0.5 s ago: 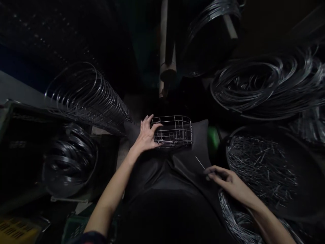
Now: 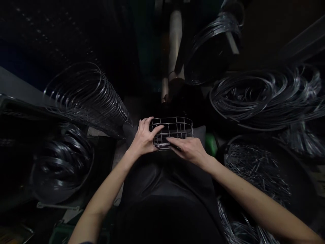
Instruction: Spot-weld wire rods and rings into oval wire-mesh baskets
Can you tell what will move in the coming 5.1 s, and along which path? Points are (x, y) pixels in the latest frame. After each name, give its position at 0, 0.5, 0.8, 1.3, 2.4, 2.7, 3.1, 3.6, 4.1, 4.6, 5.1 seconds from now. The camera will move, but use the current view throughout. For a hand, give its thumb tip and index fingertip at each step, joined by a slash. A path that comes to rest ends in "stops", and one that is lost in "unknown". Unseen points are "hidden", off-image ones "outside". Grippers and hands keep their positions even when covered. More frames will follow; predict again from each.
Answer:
oval wire-mesh basket: (172, 133) (172, 120) (173, 120) (172, 116) (170, 109) (170, 109) (168, 104) (163, 108) (169, 120) stops
short wire rod: (169, 135) (168, 120) (168, 119) (168, 114) (167, 103) hidden hidden hidden hidden hidden hidden
short wire rod: hidden hidden hidden hidden hidden hidden hidden (195, 150) (167, 123) (168, 115) (168, 112)
left hand: (160, 145)/(162, 126) (161, 132)/(162, 112) (162, 132)/(162, 112) (161, 127)/(161, 107) (160, 118)/(162, 96) (158, 116)/(161, 94) (157, 115)/(152, 87) (151, 118)/(134, 95) (162, 131)/(162, 109) (162, 128)/(161, 107) (163, 128)/(161, 105)
right hand: (171, 145)/(166, 138) (171, 130)/(166, 126) (171, 130)/(166, 126) (170, 125)/(165, 121) (170, 113)/(166, 108) (176, 109)/(173, 109) (190, 102)/(184, 104) (195, 147)/(193, 147) (168, 125)/(165, 121) (173, 126)/(165, 119) (172, 123)/(165, 117)

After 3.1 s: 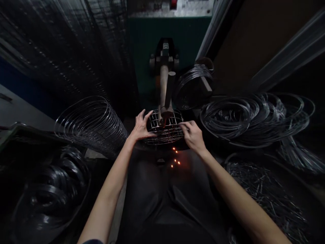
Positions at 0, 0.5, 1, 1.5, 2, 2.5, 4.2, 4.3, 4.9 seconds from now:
oval wire-mesh basket: (165, 128) (161, 131) (166, 142) (167, 140) (166, 140) (165, 135) (164, 126) (164, 128) (163, 146)
short wire rod: hidden (194, 171) (165, 145) (165, 137) (165, 134) (165, 128) hidden hidden hidden
left hand: (155, 138)/(150, 114) (150, 141)/(136, 120) (160, 152)/(159, 133) (161, 149)/(159, 131) (162, 150)/(158, 129) (161, 141)/(157, 122) (156, 138)/(140, 119) (154, 137)/(138, 120) (158, 157)/(155, 136)
right hand: (182, 127)/(178, 128) (193, 168)/(192, 169) (165, 147)/(163, 143) (170, 147)/(163, 141) (169, 144)/(163, 139) (168, 134)/(164, 132) (243, 162)/(241, 166) (241, 160)/(240, 162) (173, 157)/(172, 158)

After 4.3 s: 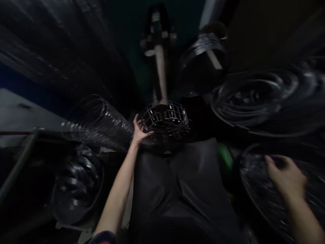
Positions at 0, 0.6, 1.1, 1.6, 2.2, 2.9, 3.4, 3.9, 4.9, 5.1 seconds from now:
oval wire-mesh basket: (164, 121) (162, 142) (164, 138) (163, 134) (163, 135) (160, 127) (159, 121) (155, 132) (160, 135) (160, 134)
short wire rod: hidden (171, 150) (165, 135) (163, 130) (162, 127) hidden hidden hidden hidden hidden
short wire rod: hidden hidden hidden hidden hidden hidden (192, 143) (170, 144) (165, 134) (164, 131)
left hand: (153, 132)/(136, 115) (158, 153)/(152, 131) (161, 148)/(157, 129) (159, 144)/(155, 126) (159, 139)/(154, 121) (157, 126)/(152, 109) (152, 136)/(138, 115) (152, 143)/(134, 123) (162, 146)/(159, 126) (161, 144)/(158, 124)
right hand: (260, 152)/(258, 153) (170, 154)/(171, 155) (171, 145)/(164, 139) (168, 141)/(162, 136) (166, 135)/(161, 130) (166, 118)/(166, 117) (196, 143)/(190, 144) (175, 155)/(173, 148) (169, 143)/(164, 139) (167, 141)/(163, 137)

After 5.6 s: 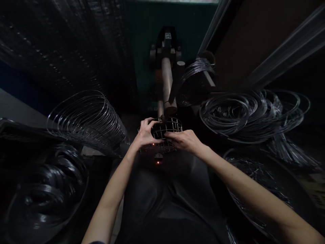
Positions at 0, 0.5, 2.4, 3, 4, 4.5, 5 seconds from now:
oval wire-mesh basket: (164, 135) (159, 129) (164, 133) (167, 142) (169, 134) (169, 133) (168, 131)
short wire rod: hidden hidden hidden (164, 143) (166, 133) (166, 132) (167, 127)
left hand: (163, 141)/(160, 123) (161, 130)/(158, 114) (153, 144)/(142, 119) (159, 153)/(159, 136) (160, 145)/(161, 127) (160, 143)/(161, 125) (160, 138)/(159, 121)
right hand: (169, 138)/(164, 134) (171, 126)/(169, 125) unknown

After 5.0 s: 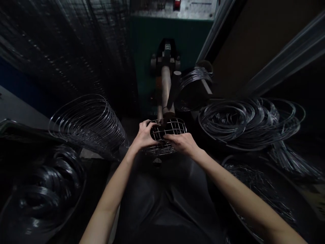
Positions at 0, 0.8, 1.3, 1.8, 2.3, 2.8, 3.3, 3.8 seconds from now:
oval wire-mesh basket: (166, 136) (163, 129) (161, 128) (160, 129) (164, 146) (169, 143) (168, 139) (165, 136)
short wire rod: hidden (190, 139) (204, 141) (189, 147) (160, 146) (166, 140) (164, 137) (164, 130)
left hand: (158, 143)/(158, 126) (158, 133)/(155, 117) (150, 141)/(141, 117) (151, 143)/(137, 119) (156, 157)/(157, 136) (161, 153)/(162, 133) (160, 151)/(160, 130) (160, 144)/(159, 123)
right hand: (168, 138)/(164, 136) (194, 133)/(187, 138) (210, 140)/(206, 136) (188, 152)/(184, 145) (160, 149)/(159, 149) (171, 150)/(164, 146) (169, 146)/(162, 141) (168, 136)/(163, 133)

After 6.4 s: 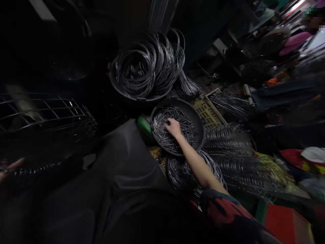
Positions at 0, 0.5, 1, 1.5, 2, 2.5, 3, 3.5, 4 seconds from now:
oval wire-mesh basket: hidden hidden (48, 169) (57, 167) (40, 168) (38, 166) (36, 166) (46, 169) (42, 160)
short wire rod: hidden hidden hidden (71, 170) (36, 163) (42, 163) (33, 167) (40, 165) (36, 152)
right hand: (169, 123)/(169, 121) (177, 112)/(177, 111) unknown

